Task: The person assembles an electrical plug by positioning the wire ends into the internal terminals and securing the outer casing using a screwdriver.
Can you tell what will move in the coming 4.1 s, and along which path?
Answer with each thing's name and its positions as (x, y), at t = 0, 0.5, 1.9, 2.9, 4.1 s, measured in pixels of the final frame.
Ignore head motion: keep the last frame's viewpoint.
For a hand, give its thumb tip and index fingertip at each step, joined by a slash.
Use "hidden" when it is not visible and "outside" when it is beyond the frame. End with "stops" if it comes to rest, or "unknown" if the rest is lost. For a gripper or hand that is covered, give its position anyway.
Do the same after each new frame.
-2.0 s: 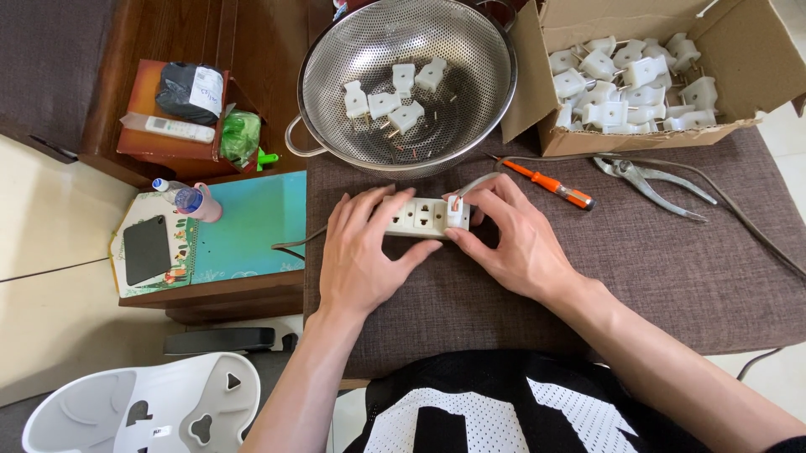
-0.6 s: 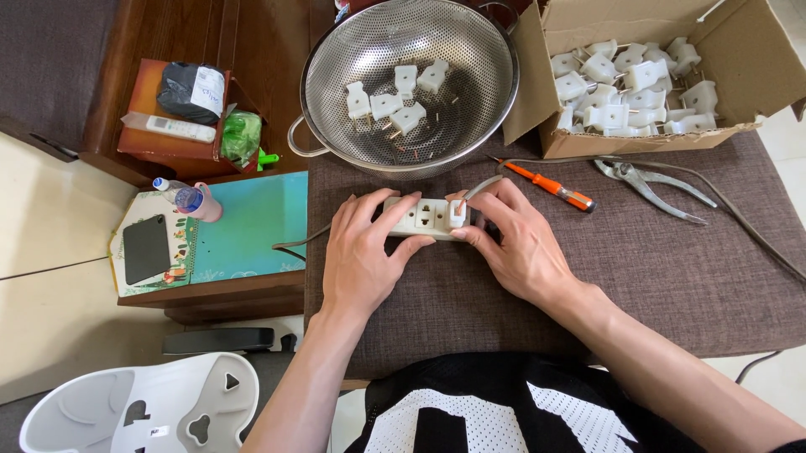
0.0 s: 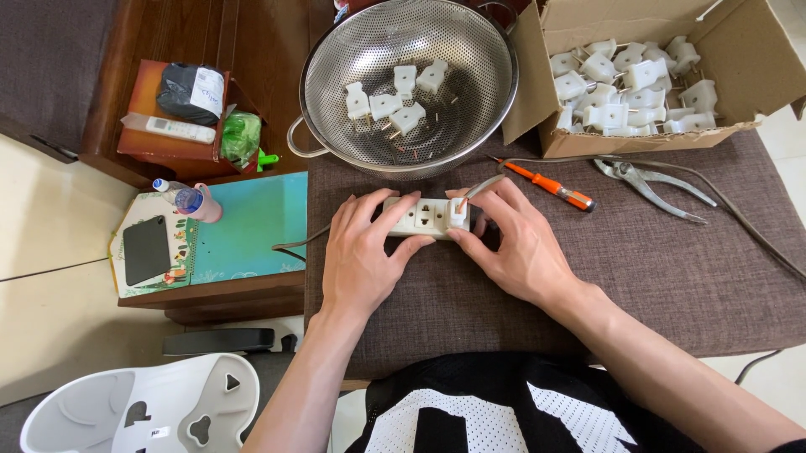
white plug casing: (457, 213) (457, 212) (478, 206) stops
left hand: (431, 240)/(416, 194) (431, 239)/(414, 193) (420, 231)/(400, 188) outside/(195, 29) (303, 115)/(307, 142)
right hand: (447, 228)/(458, 205) (449, 228)/(459, 206) (471, 221)/(483, 184) (464, 219)/(473, 188) (466, 220)/(475, 189)

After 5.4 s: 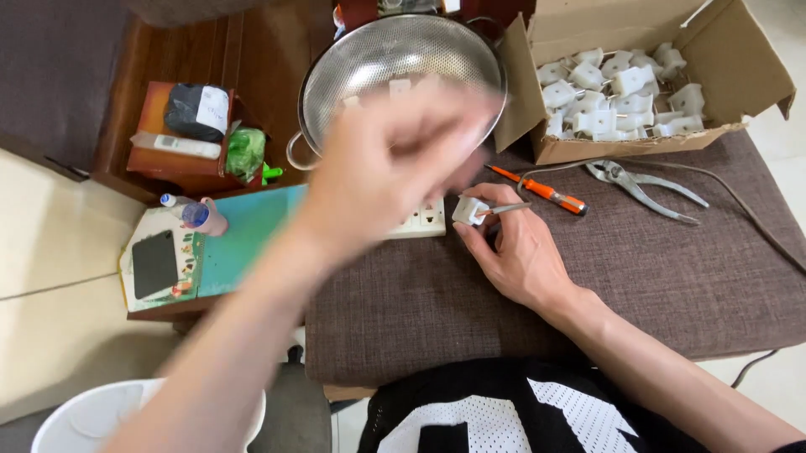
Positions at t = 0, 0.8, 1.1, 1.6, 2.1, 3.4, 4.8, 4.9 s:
cream power strip: (411, 221) (403, 210) (381, 206) stops
white plug casing: (470, 211) (480, 204) (480, 206) (459, 227) (443, 229) (456, 218) stops
grey electrical cord: (649, 162) (651, 164) (652, 163) (653, 168) (657, 164) (596, 219) (679, 218) (680, 218)
orange screwdriver: (539, 189) (539, 189) (539, 189) (539, 189) (539, 189) (539, 189) (526, 213) (527, 213)
left hand: (486, 124)/(461, 146) (448, 230)/(456, 215) (426, 221)/(435, 210) (458, 230)/(447, 203) (451, 232)/(436, 204) (466, 239)/(447, 213) (463, 234)/(452, 210) (462, 234)/(453, 210)
right hand: (464, 227)/(469, 198) (468, 217)/(483, 187) (468, 219)/(481, 187) (453, 234)/(451, 204) (481, 254)/(474, 241) (593, 217)/(597, 208) (553, 204)/(554, 204) (558, 201)/(558, 203)

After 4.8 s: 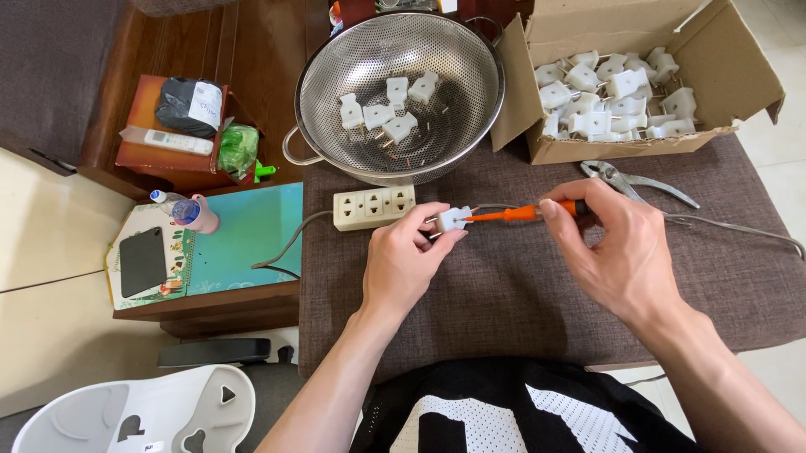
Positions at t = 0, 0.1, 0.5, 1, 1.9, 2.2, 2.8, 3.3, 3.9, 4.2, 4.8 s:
white plug casing: (453, 220) (454, 221) (467, 234) (463, 228) stops
grey electrical cord: (671, 216) (672, 216) (584, 213) (570, 236) (567, 227) (655, 228) stops
orange screwdriver: (524, 213) (525, 213) (573, 180) (562, 190) (553, 208) (520, 218) (521, 223) (516, 227) (519, 220) (518, 224) (515, 227)
left hand: (459, 235)/(449, 212) (459, 234)/(450, 211) (474, 250)/(462, 219) (454, 225)/(448, 231) (467, 241)/(454, 212) stops
right hand: (549, 204)/(549, 204) (553, 201)/(553, 203) (617, 171)/(601, 178) (610, 179)/(593, 186) (591, 191)/(579, 205) (544, 206)/(549, 210) (531, 215)/(543, 225) (520, 218)/(535, 229) (524, 213)/(537, 225) (520, 226)/(526, 222) (515, 220)/(537, 228)

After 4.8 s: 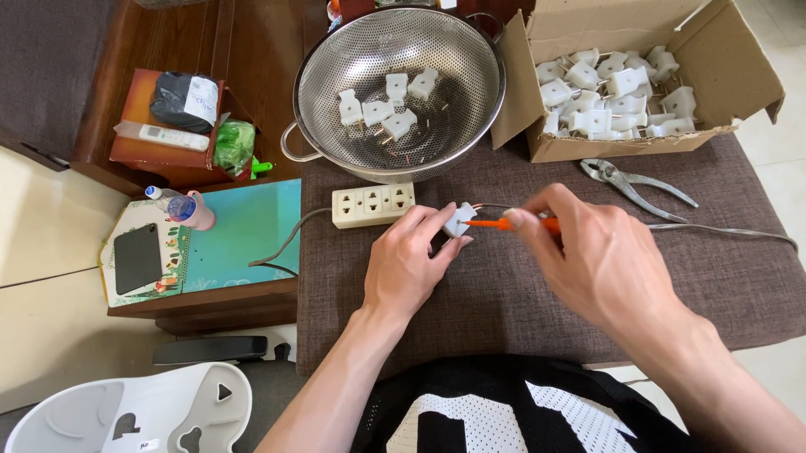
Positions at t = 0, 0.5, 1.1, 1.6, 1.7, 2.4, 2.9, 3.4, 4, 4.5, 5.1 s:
grey electrical cord: (656, 226) (643, 227) stops
orange screwdriver: (516, 224) (509, 224) (504, 215) (502, 216) (503, 215) (506, 218) (507, 221) (506, 217) (509, 217) stops
right hand: (516, 217)/(537, 226) (511, 219)/(533, 234) (507, 214)/(508, 220) (501, 209)/(510, 220) (495, 211)/(501, 213) (504, 212)/(517, 178) (509, 198)/(524, 184) (503, 215)/(515, 184) (507, 212)/(518, 195) (514, 217)/(523, 190) (517, 217)/(527, 194)

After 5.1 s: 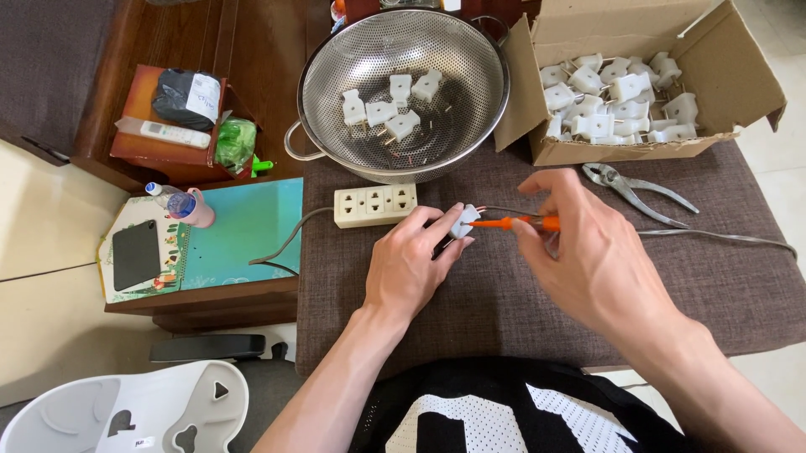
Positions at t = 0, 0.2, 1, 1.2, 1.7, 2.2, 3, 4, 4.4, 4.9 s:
white plug casing: (465, 221) (465, 221) (465, 221) (466, 222) (465, 219) (465, 220) (472, 220) (479, 216) (481, 214) (478, 208)
grey electrical cord: (645, 233) (652, 232) (649, 232) (647, 232) (651, 230) (673, 230) (638, 235) (630, 232) stops
orange screwdriver: (516, 223) (518, 226) (518, 223) (519, 222) (521, 221) (535, 212) (516, 200) stops
left hand: (468, 241)/(461, 206) (469, 240)/(460, 205) (469, 241)/(462, 206) (469, 240)/(462, 206) (469, 240)/(462, 205) (470, 236)/(457, 204) (465, 233)/(466, 209) (464, 229)/(475, 220) (469, 236)/(480, 229) (464, 237)/(476, 231)
right hand: (519, 219)/(530, 197) (535, 206)/(532, 207) (521, 208)/(530, 199) (519, 218)/(530, 194) (534, 208)/(531, 198) (554, 203)/(544, 205) (517, 222)/(513, 194) (497, 229)/(494, 218) (498, 229)/(494, 212) (498, 228)/(494, 209)

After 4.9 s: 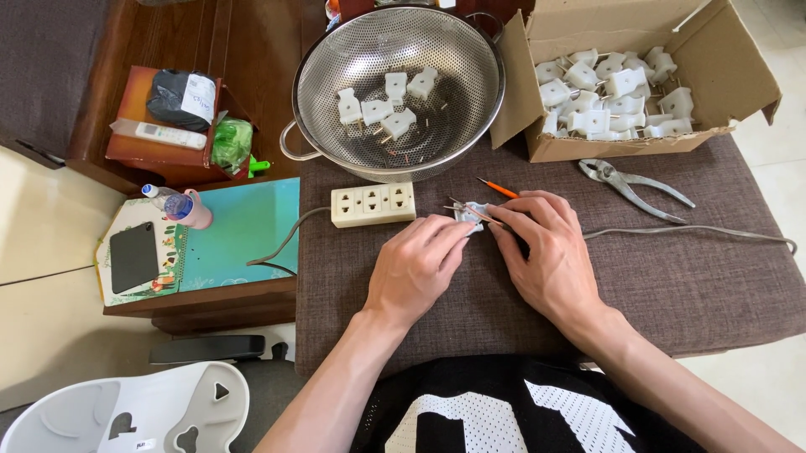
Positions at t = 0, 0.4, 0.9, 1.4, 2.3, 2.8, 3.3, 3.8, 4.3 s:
grey electrical cord: (623, 230) (623, 230) (623, 229) (625, 230) (631, 262) (626, 243) (605, 284) (541, 241) (558, 247)
orange screwdriver: (508, 193) (508, 193) (508, 193) (508, 193) (508, 193) (508, 193) (508, 193) (508, 193) (547, 189)
left hand: (460, 236)/(472, 230) (451, 231)/(466, 225) (453, 234)/(465, 231) (470, 239)/(468, 238) (487, 233)/(474, 220) (430, 211)/(429, 201) (397, 199)/(392, 179) (397, 209)/(397, 196) (428, 226)/(420, 201)
right hand: (493, 227)/(490, 208) (499, 222)/(493, 206) (507, 216)/(501, 209) (509, 215)/(507, 212) (493, 265)/(489, 259) (525, 256)/(518, 242) (469, 278)/(464, 275) (547, 225)/(555, 199) (568, 207)/(567, 202)

